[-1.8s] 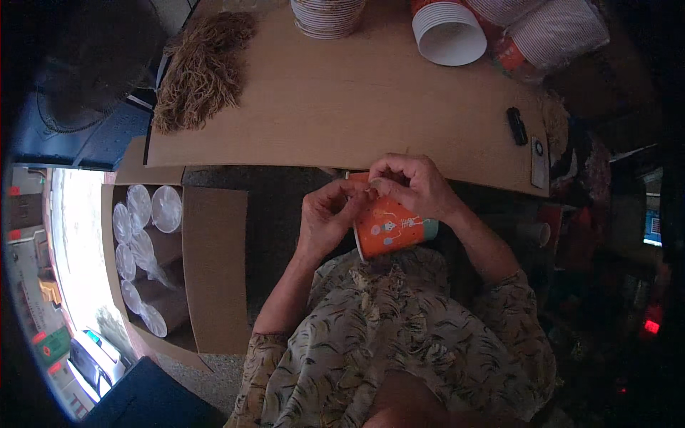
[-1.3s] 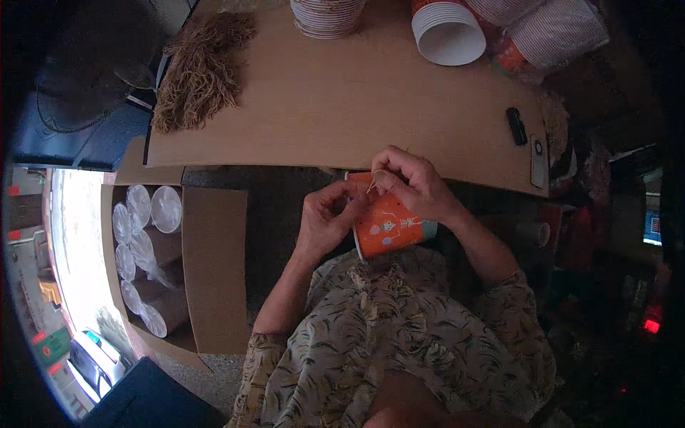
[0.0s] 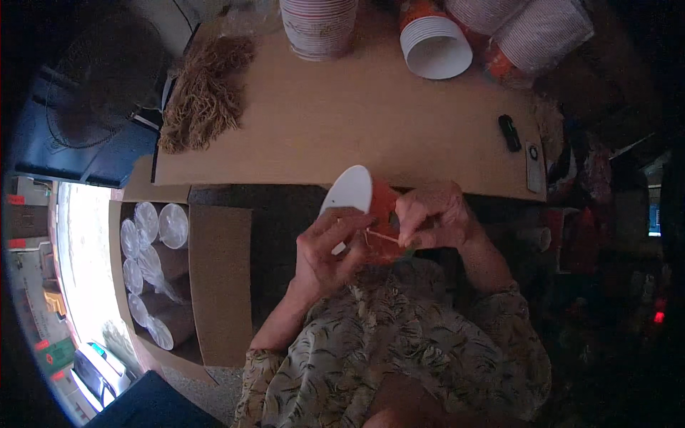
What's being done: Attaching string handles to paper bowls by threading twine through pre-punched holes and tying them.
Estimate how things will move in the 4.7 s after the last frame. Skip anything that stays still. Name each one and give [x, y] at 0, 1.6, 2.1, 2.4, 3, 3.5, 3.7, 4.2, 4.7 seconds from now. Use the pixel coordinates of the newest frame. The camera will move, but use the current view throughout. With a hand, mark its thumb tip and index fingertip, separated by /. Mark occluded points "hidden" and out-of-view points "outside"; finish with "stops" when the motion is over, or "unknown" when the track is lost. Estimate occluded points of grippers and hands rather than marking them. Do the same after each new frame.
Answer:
orange paper bowl: [369, 216] [347, 100] [347, 100] [347, 100] [347, 100] [344, 111] [347, 122] [334, 126] [334, 127]
piece of twine: [371, 233] [372, 103] [372, 103] [372, 103] [372, 103] [375, 91] [344, 94] [306, 141] [307, 133]
thin threading needle: [386, 238] [391, 168] [376, 196] [367, 212] [377, 201] [391, 125] [380, 126] [363, 171] [360, 172]
left hand: [360, 238]/[368, 221] [394, 174]/[390, 164] [369, 223]/[373, 212] [356, 218]/[354, 210] [341, 200]/[342, 198] [316, 138]/[319, 128] [321, 160]/[324, 149] [317, 202]/[326, 182] [318, 201]/[326, 182]
right hand: [407, 244]/[411, 241] [422, 148]/[400, 142] [376, 208]/[367, 195] [376, 214]/[373, 208] [390, 198]/[387, 195] [406, 126]/[404, 120] [386, 122]/[384, 116] [366, 172]/[372, 166] [362, 169]/[369, 164]

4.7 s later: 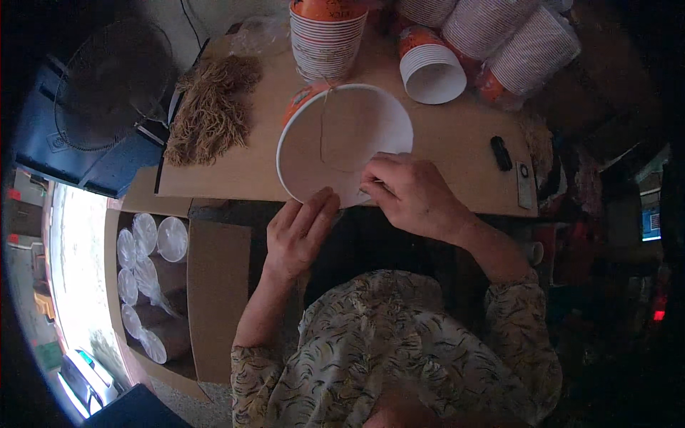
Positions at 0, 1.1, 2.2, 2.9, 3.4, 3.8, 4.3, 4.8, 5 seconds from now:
orange paper bowl: [345, 146] [357, 146] [380, 238] [380, 236] [375, 231] [376, 231] [377, 231] [383, 232] [384, 233]
piece of twine: [322, 150] [335, 147] [380, 217] hidden hidden [357, 212] [349, 206] [381, 218] [381, 215]
left hand: [325, 216]/[334, 197] [331, 207]/[339, 190] [367, 225]/[363, 203] [360, 225]/[354, 206] [361, 241]/[359, 235] [352, 227]/[350, 212] [357, 230]/[354, 221] [359, 232]/[361, 222] [363, 231]/[365, 219]
right hand: [369, 185]/[375, 181] [375, 197]/[371, 190] [384, 227]/[375, 216] [375, 233]/[383, 205] [376, 236]/[379, 229] [373, 229]/[378, 224] [379, 220]/[380, 216] [391, 218]/[387, 215] [385, 213]/[380, 210]

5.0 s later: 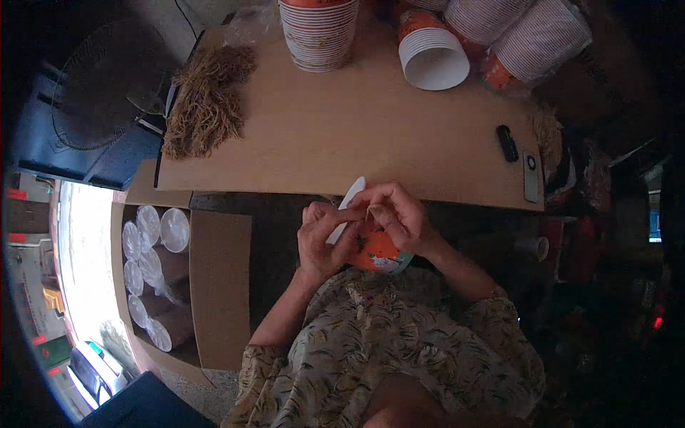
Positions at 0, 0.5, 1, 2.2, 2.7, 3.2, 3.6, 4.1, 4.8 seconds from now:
orange paper bowl: [374, 230] [372, 232] [371, 237] [386, 230] stops
left hand: [355, 225]/[357, 213] [354, 224]/[352, 215] [350, 230]/[351, 219] [370, 225]/[370, 218] [370, 220]/[367, 213] [372, 227]/[372, 218] [374, 224]/[369, 214] [375, 223]/[370, 216] [375, 230]/[380, 219]
right hand: [376, 208]/[371, 205] [376, 204]/[375, 202] [372, 210]/[372, 207] [383, 208]/[386, 206] [382, 199]/[383, 198] [375, 203]/[372, 201] [381, 213]/[385, 212] [380, 209]/[385, 205] [375, 205]/[380, 208]

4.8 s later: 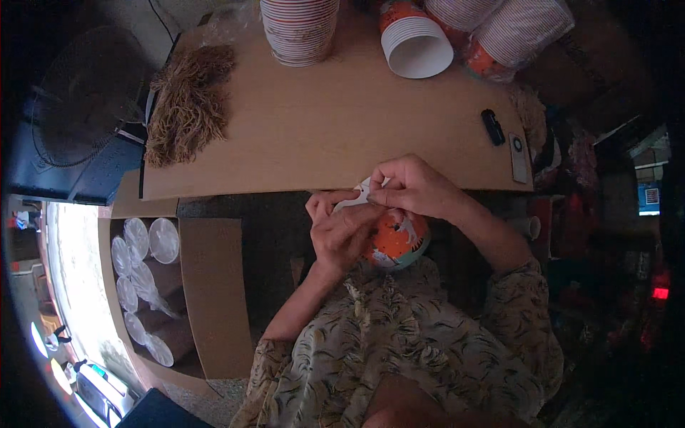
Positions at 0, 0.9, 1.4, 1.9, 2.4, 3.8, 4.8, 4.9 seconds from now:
orange paper bowl: [389, 224] [393, 222] [391, 220] [391, 221] [391, 225] [389, 225] [372, 227] [366, 227]
piece of twine: [372, 196] [377, 202] [373, 183] [376, 184] [375, 183] [376, 187] [346, 197] [344, 199]
left hand: [372, 221]/[378, 210] [373, 217]/[372, 209] [376, 224]/[379, 213] [373, 221]/[377, 215] [376, 221]/[377, 213] [368, 228]/[373, 217] [341, 223]/[342, 214] [335, 223]/[334, 215]
right hand: [371, 196]/[376, 198] [379, 194]/[386, 198] [389, 203]/[394, 201] [391, 207]/[395, 205] [390, 202]/[395, 202] [389, 210]/[391, 209] [376, 219]/[369, 201] [371, 222]/[366, 207]

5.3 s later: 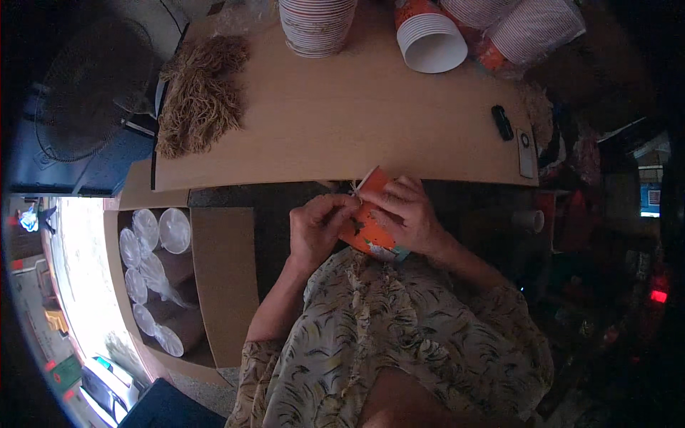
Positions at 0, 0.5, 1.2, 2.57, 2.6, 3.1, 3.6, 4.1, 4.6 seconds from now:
orange paper bowl: [376, 217] [377, 215] [389, 204] [385, 210] stops
piece of twine: [354, 189] [362, 186] [385, 173] [370, 187] [369, 188] [364, 174] stops
left hand: [350, 207]/[350, 203] [358, 198]/[358, 196] [375, 172]/[376, 171] [363, 183]/[364, 182] [363, 182]/[364, 181] [360, 182]/[362, 181] [363, 189]/[364, 181] [361, 184]/[363, 181] [360, 178]/[361, 176]
right hand: [377, 214]/[367, 193] [379, 208]/[366, 184] [392, 182]/[390, 167] [377, 189]/[380, 181] [377, 190]/[380, 181] [373, 187]/[377, 180] [374, 183]/[375, 177] stops

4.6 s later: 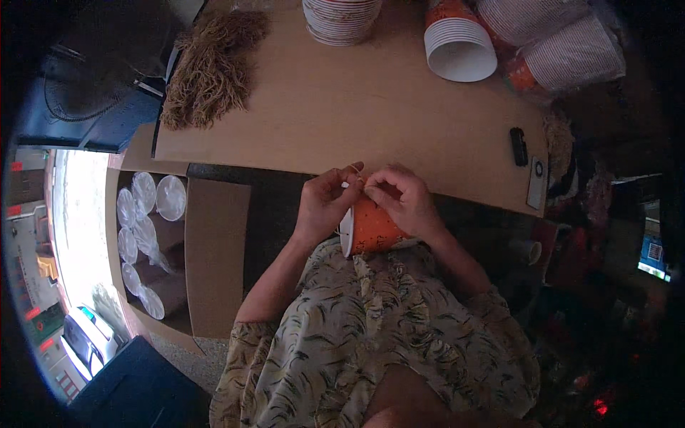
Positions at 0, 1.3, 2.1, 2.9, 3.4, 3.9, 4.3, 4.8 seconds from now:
orange paper bowl: [378, 219] [382, 218] [382, 218] [393, 226] [398, 233] [398, 229] stops
piece of twine: [358, 174] [362, 170] [367, 176] [382, 182] [387, 193] stops
left hand: [357, 182]/[358, 180] [365, 183]/[372, 180] [367, 187]/[374, 181] [379, 199]/[385, 195] [385, 208]/[388, 200] [380, 205]/[384, 196] [382, 205]/[386, 199] [386, 206]/[390, 200]
right hand: [371, 189]/[374, 184] [376, 177]/[376, 182] [375, 181]/[378, 179] [391, 197]/[394, 194] [397, 198]/[391, 194] [395, 204]/[394, 202] [398, 204]/[398, 202] [403, 199]/[404, 199]

